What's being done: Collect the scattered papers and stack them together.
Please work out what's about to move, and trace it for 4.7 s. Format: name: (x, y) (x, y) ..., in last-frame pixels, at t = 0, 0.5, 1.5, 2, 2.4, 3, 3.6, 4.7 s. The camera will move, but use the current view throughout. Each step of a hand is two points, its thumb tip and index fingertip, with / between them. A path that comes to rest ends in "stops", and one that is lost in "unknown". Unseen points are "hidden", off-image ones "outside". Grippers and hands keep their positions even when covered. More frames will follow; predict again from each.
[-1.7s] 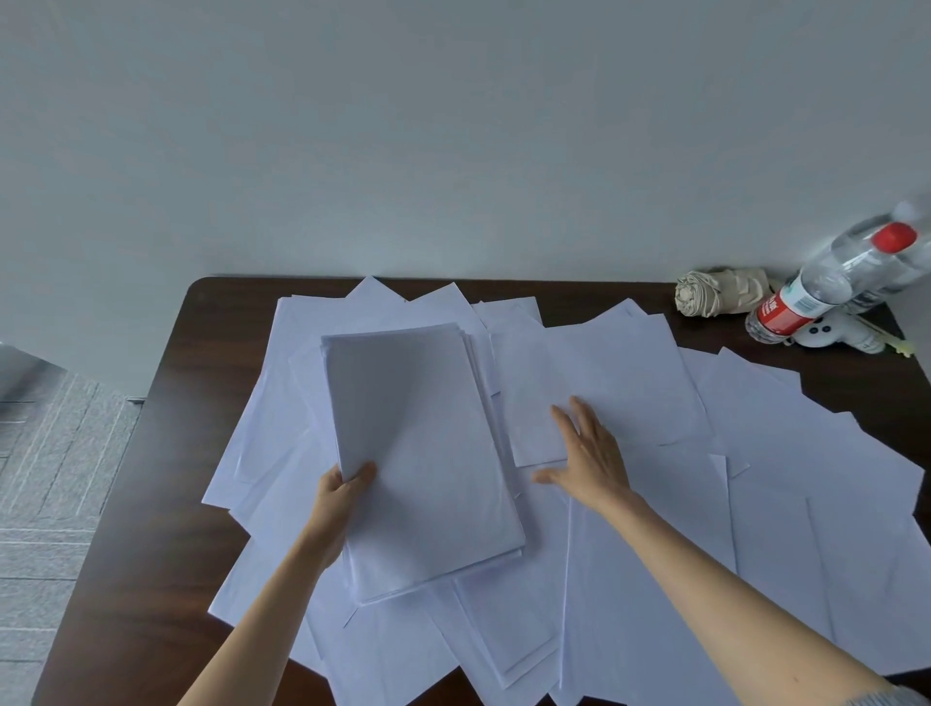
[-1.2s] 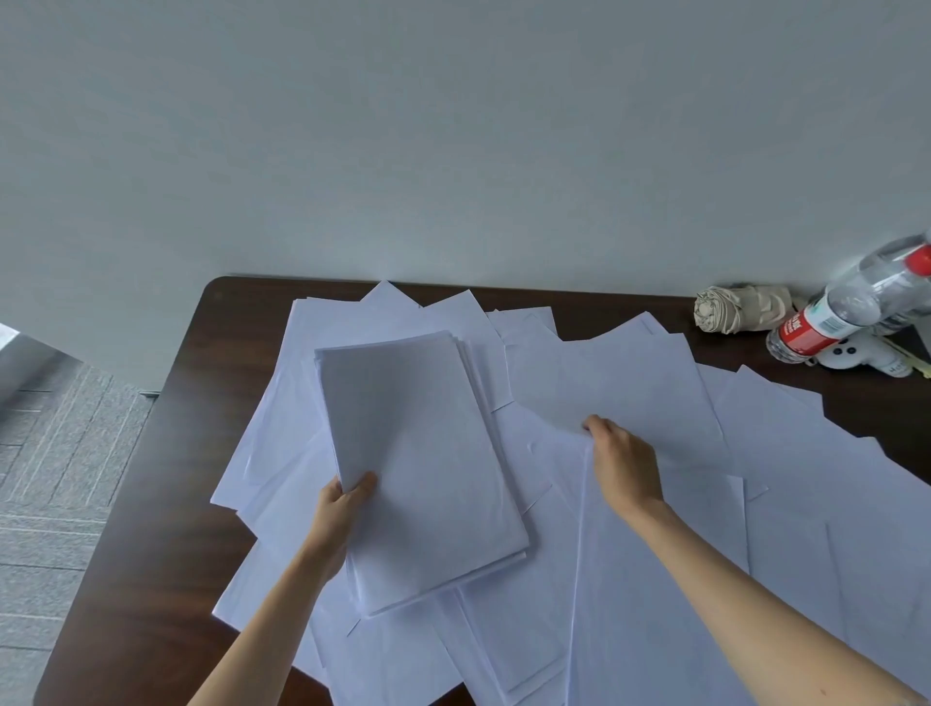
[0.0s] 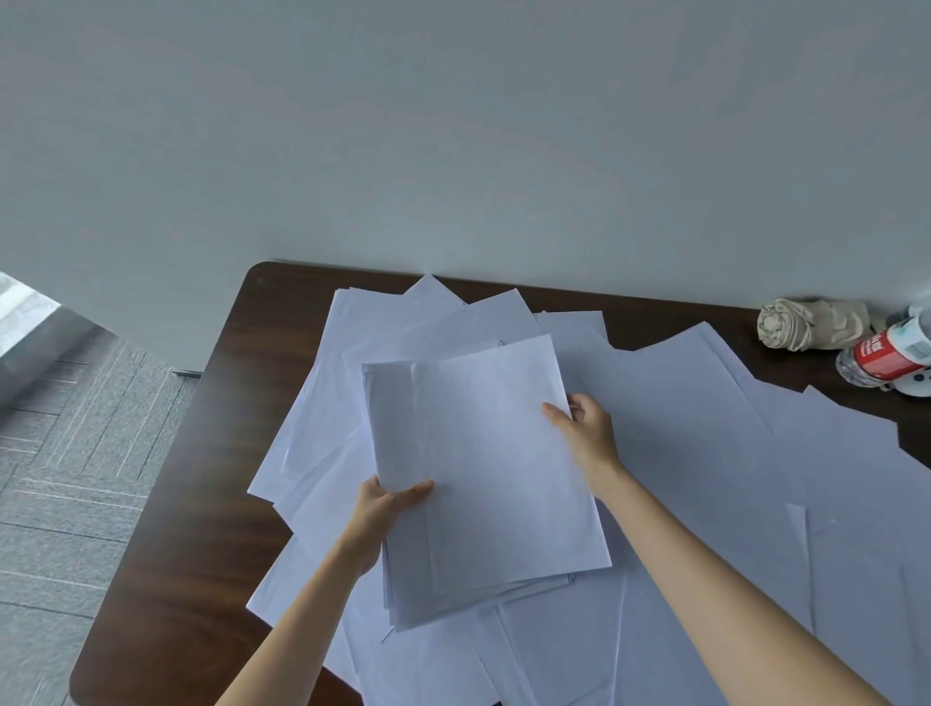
stack of white papers: (463, 492) (464, 484) (629, 567) (717, 642) (719, 653) (712, 648) (708, 610) (629, 556)
white paper sheet: (502, 463) (473, 469) hidden hidden hidden hidden hidden hidden
white paper sheet: (684, 408) (684, 408) (684, 408) (684, 408) (684, 408) (684, 408) (684, 408) (773, 412)
left hand: (435, 489)/(430, 478) (428, 483)/(429, 479) (574, 541)/(577, 537) (656, 606)/(615, 594) (693, 655)/(663, 637) (658, 641)/(667, 620) (640, 592)/(658, 584) (572, 568)/(576, 558)
right hand: (544, 407)/(553, 407) (532, 444)/(536, 440) (705, 569)/(721, 593) (793, 655)/(845, 694) (793, 646)/(817, 657) (787, 651)/(789, 622) (825, 543)/(835, 526) (873, 530)/(879, 530)

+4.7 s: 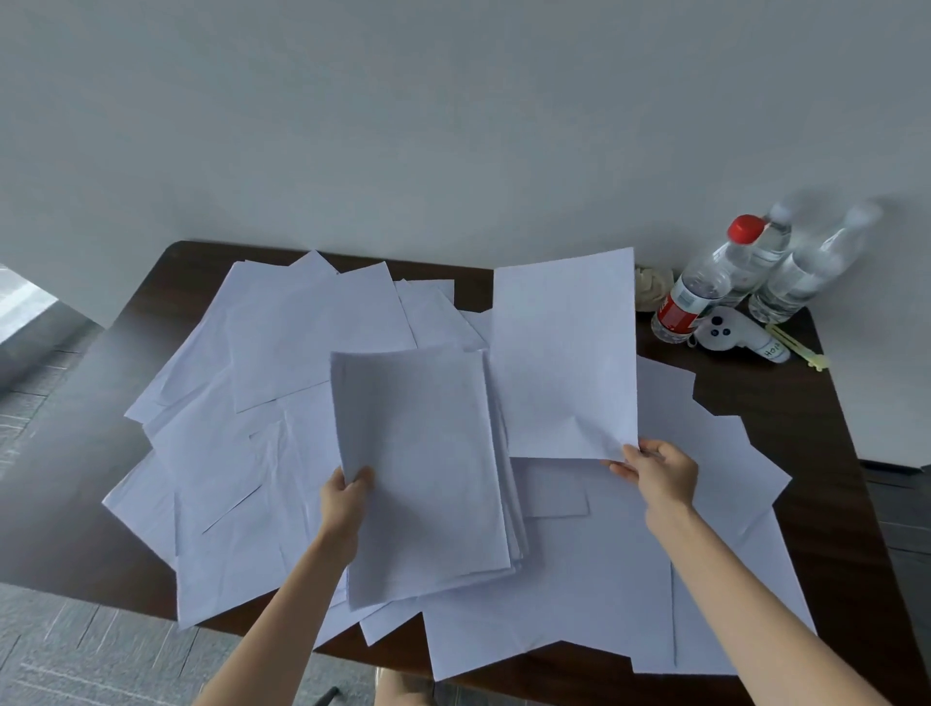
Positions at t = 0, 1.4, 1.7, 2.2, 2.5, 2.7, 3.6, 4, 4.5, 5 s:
stack of white papers: (425, 473) (394, 448) (399, 433) (428, 443) (404, 451) (401, 447) (386, 463) (398, 454) (396, 455) (435, 468)
white paper sheet: hidden (503, 409) (496, 405) (519, 354) (525, 357) (543, 341) (446, 441) hidden hidden hidden
white paper sheet: hidden hidden hidden hidden hidden hidden hidden (541, 551) (553, 545) (562, 518)
left hand: (369, 477)/(374, 470) (354, 462)/(353, 456) (360, 454)/(361, 444) (386, 466)/(389, 453) (355, 469)/(362, 457) (358, 465)/(357, 451) (339, 431)/(360, 444) (350, 464)/(356, 450) (349, 471)/(353, 459) (383, 478)/(386, 460)
right hand: (629, 451)/(631, 450) (542, 466)/(535, 488) (512, 439)/(506, 452) (543, 412)/(550, 449) (579, 378)/(574, 399) (610, 336)/(603, 359) (492, 377)/(504, 396) (486, 398)/(491, 404) (536, 496)/(544, 464) (578, 456)/(577, 466)

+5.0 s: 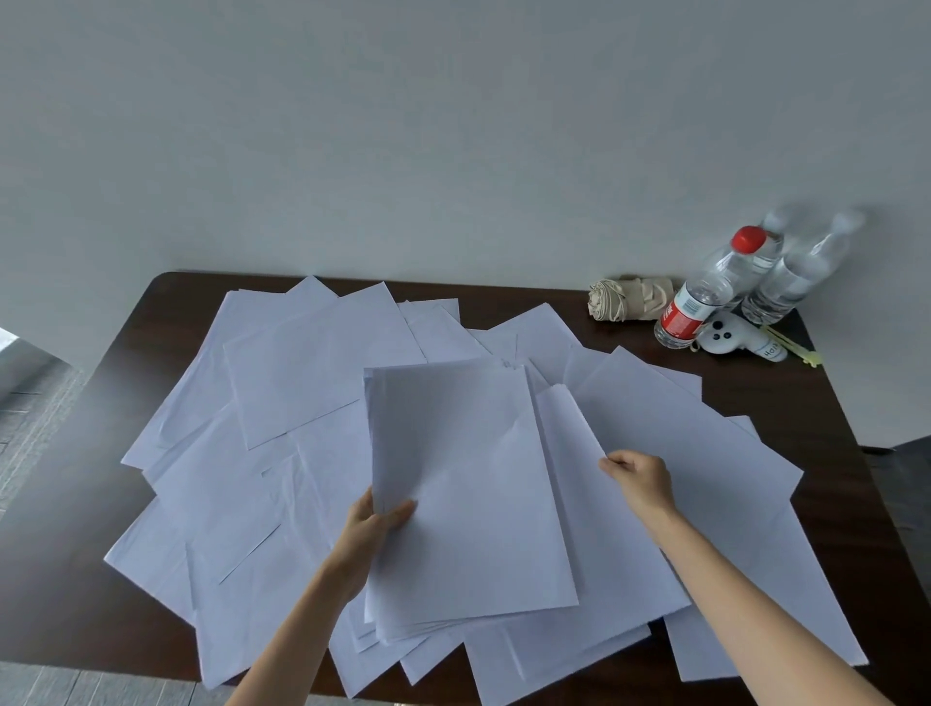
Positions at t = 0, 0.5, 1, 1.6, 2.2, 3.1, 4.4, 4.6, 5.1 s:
stack of white papers: (465, 492) (534, 528) (521, 494) (332, 395) (320, 364) (309, 348) (282, 507) (304, 508) (307, 497)
left hand: (415, 508)/(413, 488) (488, 543)/(465, 520) (463, 506)/(436, 490) (277, 401)/(288, 402) (297, 317)/(303, 309) (275, 311)/(277, 315) (174, 461)/(165, 446) (199, 493)/(151, 467) (179, 483)/(150, 480)
right hand: (602, 467)/(603, 477) (580, 500)/(582, 500) (577, 478)/(569, 451) (392, 388)/(390, 366) (326, 402)/(332, 403) (340, 355)/(343, 351) (340, 489)/(335, 475) (360, 493)/(358, 482) (365, 481)/(359, 470)

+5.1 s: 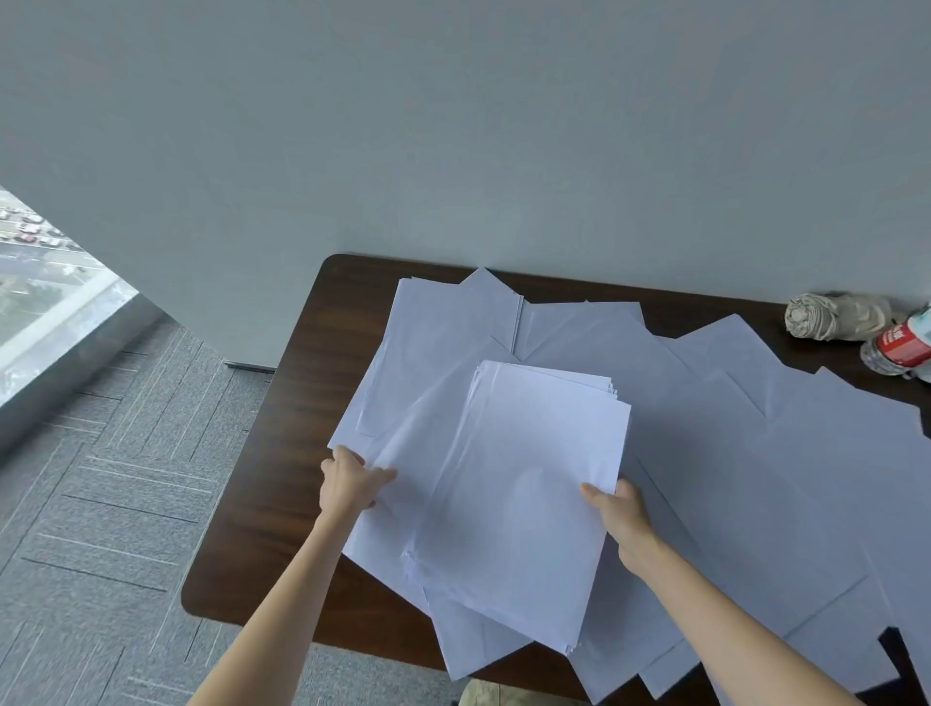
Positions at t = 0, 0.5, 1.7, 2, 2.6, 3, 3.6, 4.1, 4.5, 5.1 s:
stack of white papers: (524, 499) (526, 494) (538, 498) (541, 502) (541, 496) (536, 494) (538, 493) (533, 480) (553, 570) (553, 570)
thin bundle of white papers: (433, 342) (433, 342) (433, 342) (433, 342) (432, 357) (437, 344) (430, 320) (389, 196) (454, 214) (483, 342)
loose white paper sheets: (407, 473) (411, 469) (417, 497) (405, 504) (383, 500) stops
left hand: (393, 472)/(362, 467) (413, 448)/(384, 422) (404, 493)/(375, 490) (403, 474)/(398, 479) (370, 399)/(368, 397) (389, 372)/(368, 377) (333, 325)/(341, 337) (261, 247)/(269, 266) (340, 262)/(326, 293) (432, 396)/(434, 361)
right hand: (586, 489)/(577, 477) (589, 478)/(580, 466) (600, 480)/(595, 465) (602, 488)/(594, 476) (596, 482)/(588, 470) (596, 479)/(587, 464) (592, 479)/(588, 469) (602, 469)/(607, 465) (599, 374)/(586, 375) (611, 373)/(607, 365)

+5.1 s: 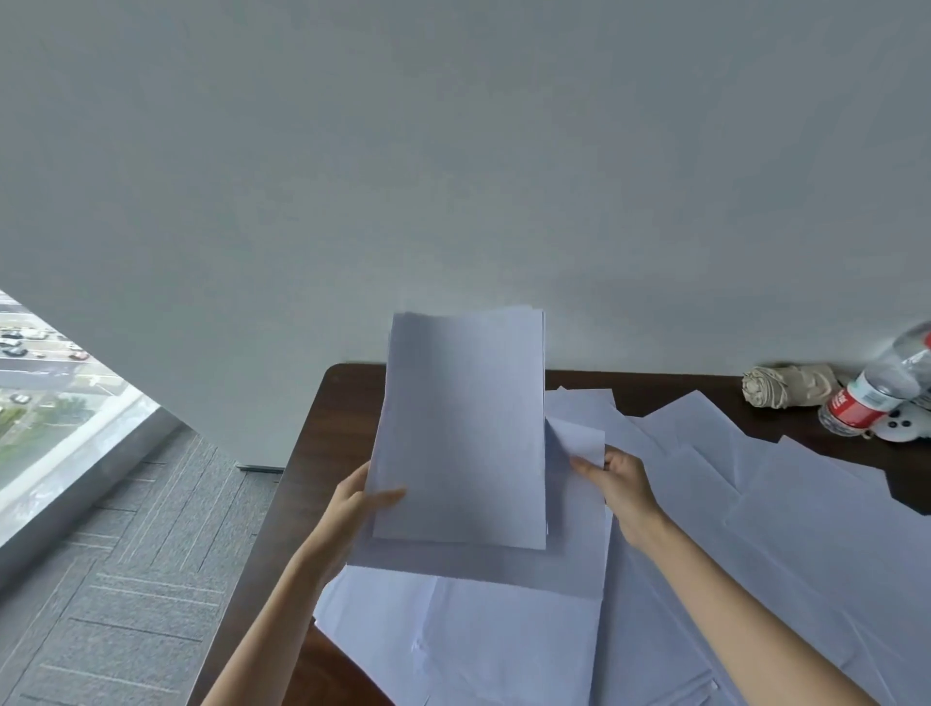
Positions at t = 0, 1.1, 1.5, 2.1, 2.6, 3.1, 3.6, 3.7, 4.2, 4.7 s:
stack of white papers: (512, 640) (512, 640) (512, 640) (512, 640) (512, 640) (430, 589) (457, 590) (463, 587) (473, 590) (358, 585)
thin bundle of white papers: (465, 437) (469, 500) (470, 511) (444, 532) (477, 554) (506, 572) hidden hidden hidden hidden
left hand: (410, 498)/(412, 464) (423, 518)/(436, 511) (415, 525)/(427, 521) (378, 533)/(388, 532) (424, 527)/(434, 533) (452, 533)/(437, 519) (464, 558)/(452, 540) (464, 561)/(451, 542) (474, 559)/(454, 550) (412, 532)/(406, 542)
right hand: (570, 461)/(566, 455) (607, 474)/(603, 469) (630, 443)/(627, 441) (582, 602)/(588, 604) (583, 669)/(589, 689) (608, 647)/(608, 667) (584, 584)/(594, 596) (578, 577)/(589, 589) (576, 592)/(576, 567) (501, 582)/(511, 552)

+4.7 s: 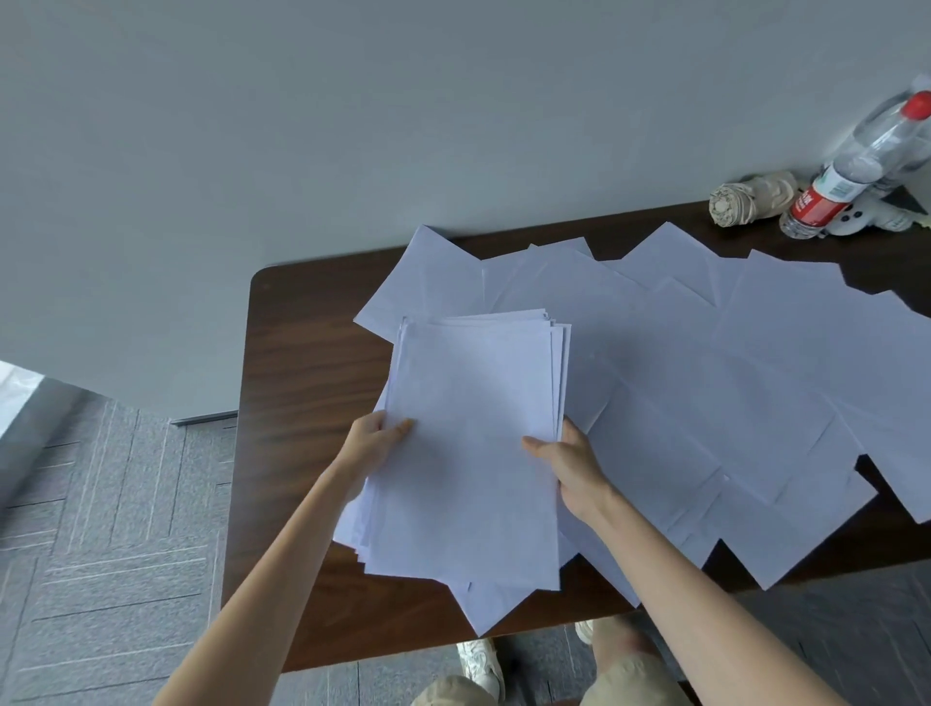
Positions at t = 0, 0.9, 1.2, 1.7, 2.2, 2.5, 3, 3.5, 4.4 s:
stack of white papers: (468, 448) (423, 462) (422, 464) (394, 456) (341, 461) (348, 461) (365, 459) (376, 470) (378, 473)
pair of white paper sheets: (560, 288) (560, 288) (560, 288) (560, 288) (493, 311) (493, 311) (500, 309) (522, 306) (408, 439)
left hand: (416, 422)/(410, 435) (393, 421)/(390, 410) (401, 427)/(405, 402) (367, 408)/(375, 400) (317, 419)/(327, 405) (320, 416)/(324, 404) (328, 430)/(333, 418) (332, 447)/(333, 436) (342, 454)/(343, 454)
right hand: (524, 444)/(526, 415) (501, 475)/(502, 477) (497, 469)/(506, 467) (520, 456)/(506, 455) (518, 443)/(528, 450) (522, 389)/(523, 400) (499, 362)/(505, 361) (543, 353)/(530, 341) (457, 474)/(463, 460)

